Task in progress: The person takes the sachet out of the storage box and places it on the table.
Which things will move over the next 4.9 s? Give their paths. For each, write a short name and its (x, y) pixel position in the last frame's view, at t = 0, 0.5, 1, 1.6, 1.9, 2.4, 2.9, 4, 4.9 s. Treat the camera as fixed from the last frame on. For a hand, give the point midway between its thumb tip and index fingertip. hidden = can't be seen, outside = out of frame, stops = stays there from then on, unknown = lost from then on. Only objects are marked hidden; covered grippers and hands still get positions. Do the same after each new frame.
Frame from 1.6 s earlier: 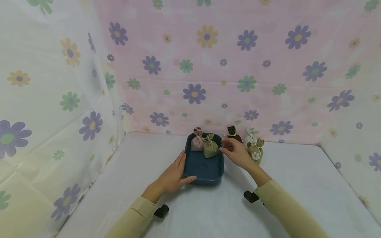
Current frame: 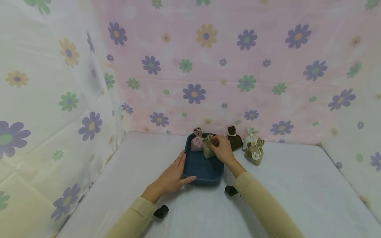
plain olive green sachet: (208, 149) (208, 149) (209, 149) (209, 148) (211, 147) (218, 145) (230, 146) (234, 151) (234, 152)
right hand: (206, 143) (207, 144) (207, 143) (207, 142) (211, 141) (217, 139) (230, 139) (235, 144) (234, 147)

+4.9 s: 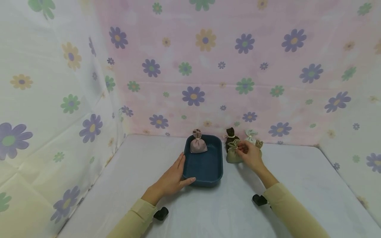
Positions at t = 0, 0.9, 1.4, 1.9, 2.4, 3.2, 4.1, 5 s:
pink sachet: (198, 144) (198, 144) (198, 144) (198, 144) (197, 144) (197, 145) (198, 148) (205, 151)
right hand: (234, 148) (225, 149) (209, 145) (203, 142) (198, 139) (195, 141) (196, 142) (204, 145)

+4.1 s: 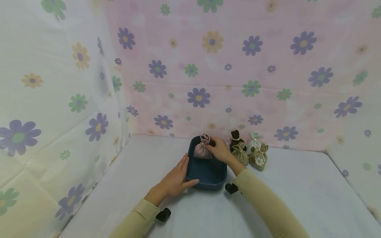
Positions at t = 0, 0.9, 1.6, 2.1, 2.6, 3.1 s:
pink sachet: (202, 149) (209, 153) (224, 158) (237, 161) (246, 164) (246, 170)
right hand: (200, 144) (208, 147) (223, 152) (237, 157) (245, 159) (245, 163)

